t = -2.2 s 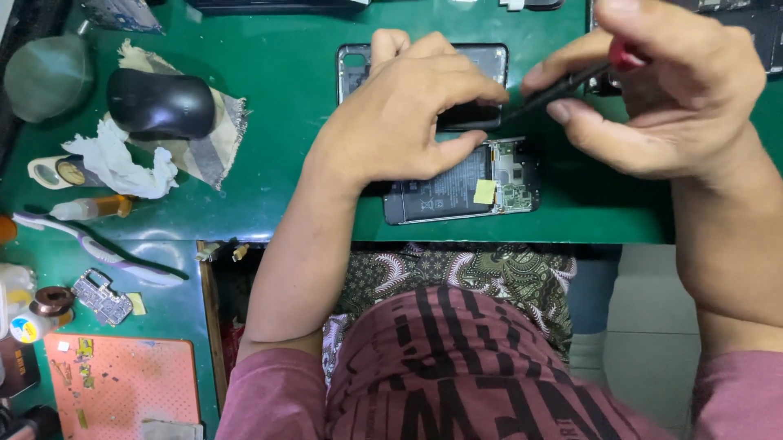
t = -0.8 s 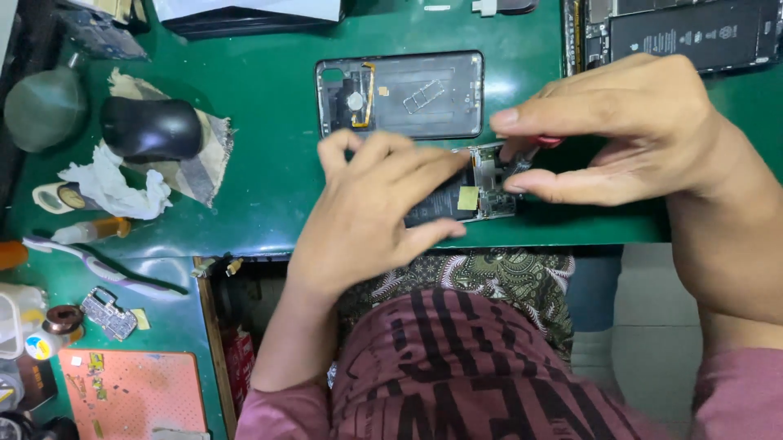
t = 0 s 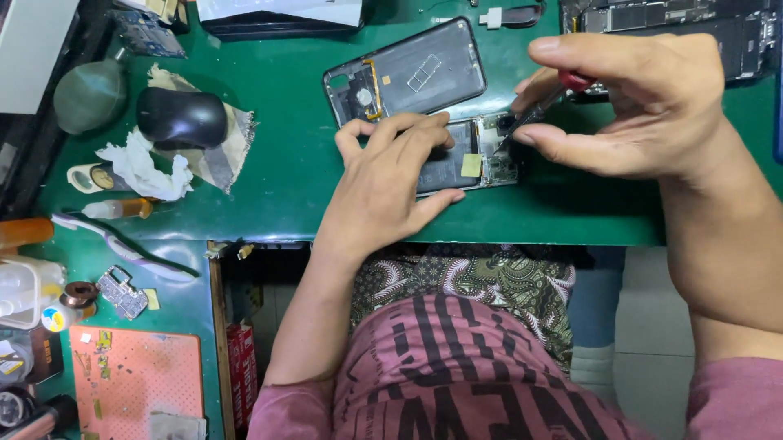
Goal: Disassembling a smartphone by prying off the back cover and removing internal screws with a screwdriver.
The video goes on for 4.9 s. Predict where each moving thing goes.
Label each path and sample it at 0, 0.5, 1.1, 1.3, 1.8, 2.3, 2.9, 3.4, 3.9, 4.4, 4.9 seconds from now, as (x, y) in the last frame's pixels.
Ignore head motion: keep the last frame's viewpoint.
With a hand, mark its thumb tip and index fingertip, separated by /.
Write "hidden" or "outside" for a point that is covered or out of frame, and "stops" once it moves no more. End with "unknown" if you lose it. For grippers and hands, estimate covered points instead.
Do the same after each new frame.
black screwdriver with red cap: (538, 110) (503, 141) (493, 151) (498, 154) (509, 162) (507, 168) (506, 170) (518, 154) (545, 27) (563, 41) (543, 51)
left hand: (465, 200)/(444, 146) (463, 183)/(438, 146) (462, 184)/(438, 142) (456, 186)/(439, 147) (450, 195)/(434, 158) (444, 200)/(432, 166) (445, 199)/(432, 166) (446, 200)/(433, 165) (483, 92)/(452, 92) (452, 59)/(455, 53) (457, 65)/(461, 55)
right hand: (516, 135)/(537, 51) (493, 166)/(485, 115) (477, 168)/(473, 127) (466, 175)/(471, 134) (495, 172)/(531, 123) (493, 189)/(522, 121) (501, 192)/(516, 131) (507, 170)/(543, 103) (517, 56)/outside (544, 73)/outside (523, 73)/outside

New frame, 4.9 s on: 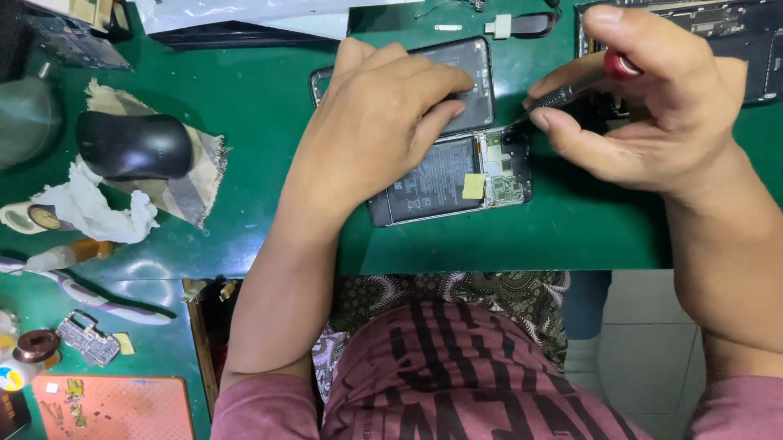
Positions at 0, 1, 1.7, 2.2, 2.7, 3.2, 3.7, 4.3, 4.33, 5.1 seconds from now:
black screwdriver with red cap: (564, 95) (553, 116) (549, 118) (552, 114) (552, 116) (553, 118) (569, 100) (582, 89) (582, 89) (578, 106)
dark phone back cover: (404, 93) (404, 98) (412, 115) (397, 94) stops
left hand: (462, 103)/(467, 93) (448, 117)/(453, 79) (456, 126)/(461, 86) (460, 136)/(458, 87) (467, 133)/(466, 95) (475, 140)/(479, 106) (489, 138)/(480, 127) (463, 118)/(470, 86) stops
right hand: (537, 112)/(600, 26) (519, 139)/(566, 66) (535, 146)/(574, 47) (541, 128)/(578, 43) (546, 128)/(571, 56) (539, 135)/(571, 51) (542, 117)/(651, 10) (555, 97)/(602, 10) (553, 98)/(599, 15) (534, 132)/(592, 53)

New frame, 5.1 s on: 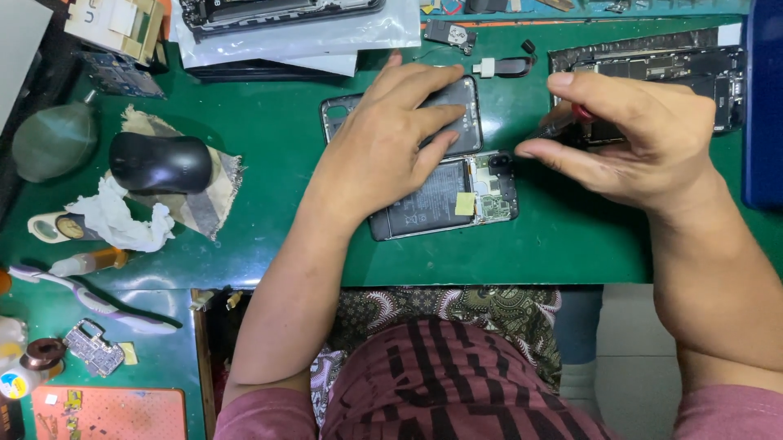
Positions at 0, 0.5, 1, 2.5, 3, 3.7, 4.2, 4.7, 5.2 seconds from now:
black screwdriver with red cap: (552, 128) (543, 146) (544, 145) (564, 124) (565, 123) (576, 126) (537, 152) (527, 166) (523, 166)
right hand: (517, 151)/(559, 86) (516, 158)/(541, 120) (536, 162)/(538, 97) (547, 136)/(559, 84) (543, 141)/(569, 71) (550, 139)/(591, 57) (517, 164)/(534, 106) (513, 176)/(521, 136) (514, 194)/(519, 136)

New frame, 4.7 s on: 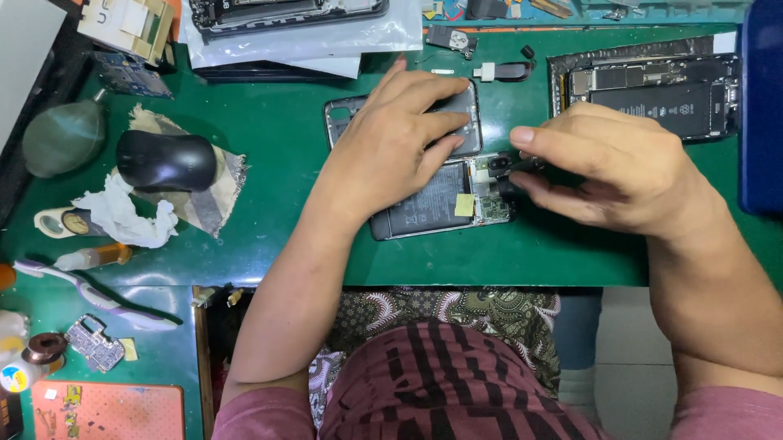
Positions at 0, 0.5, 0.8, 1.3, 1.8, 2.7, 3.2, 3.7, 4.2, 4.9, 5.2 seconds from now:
black screwdriver with red cap: (526, 165) (522, 165) (530, 156) (538, 156) (539, 161) (556, 129) (547, 145) (546, 146) (554, 135) (600, 206) (608, 224)
left hand: (462, 142)/(468, 120) (463, 142)/(468, 122) (465, 144)/(467, 123) (465, 144)/(468, 127) (468, 145)/(473, 129) (485, 170)/(481, 138) (478, 167)/(476, 140) (479, 166)/(476, 142) (489, 178)/(487, 156) (452, 143)/(451, 106) (438, 239)/(433, 202)
right hand: (513, 175)/(520, 134) (514, 192)/(519, 134) (524, 180)/(527, 135) (545, 173)/(534, 114) (541, 173)/(530, 121) (536, 147)/(591, 73) (524, 159)/(541, 100) (524, 157)/(539, 101) (533, 146)/(586, 82) (581, 205)/(670, 160) (581, 226)/(684, 197)

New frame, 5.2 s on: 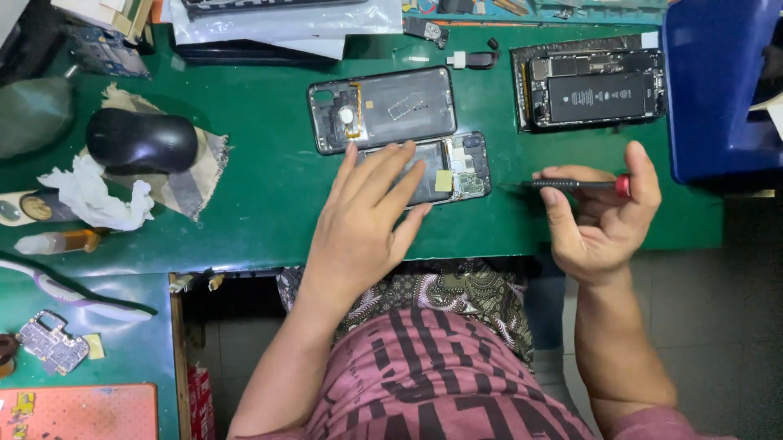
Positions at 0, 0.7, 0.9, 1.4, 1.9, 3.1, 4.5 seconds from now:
black screwdriver with red cap: (573, 183) (525, 183) (517, 174) (497, 185) (503, 184) (534, 174) (548, 171)
left hand: (426, 205)/(421, 169) (411, 216)/(407, 197) (409, 218)/(405, 198) (404, 219)/(401, 199) (402, 220)/(400, 200) (415, 214)/(414, 193) (431, 211)/(409, 174)
right hand: (550, 190)/(632, 150) (498, 184)/(540, 146) (511, 187)/(518, 129) (509, 188)/(524, 174) (512, 183)/(562, 170) (533, 172)/(543, 159) (543, 171)/(554, 168)

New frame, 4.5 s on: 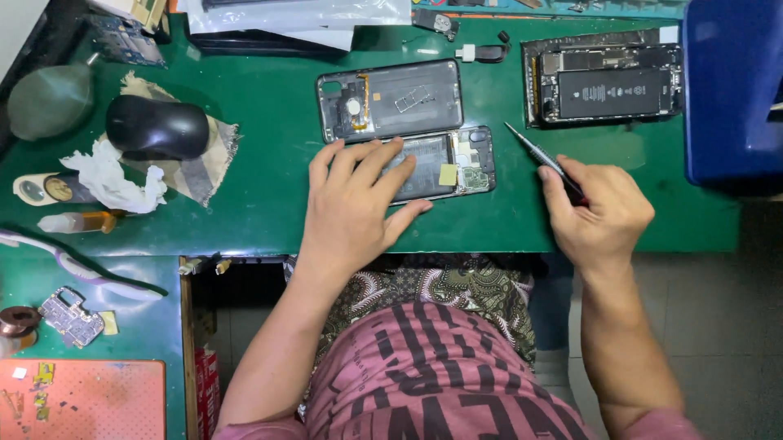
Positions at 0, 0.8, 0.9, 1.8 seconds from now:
black screwdriver with red cap: (552, 165) (554, 182) (545, 176) (545, 176)
opened smartphone body with yellow sticker: (425, 165) (422, 177) (420, 178) (418, 183)
left hand: (432, 201)/(412, 164) (431, 217)/(410, 174) (429, 215)/(404, 172) (406, 222)/(366, 177)
right hand: (548, 166)/(559, 163) (539, 188)/(546, 184) (516, 198)/(527, 188) (460, 214)/(491, 163)

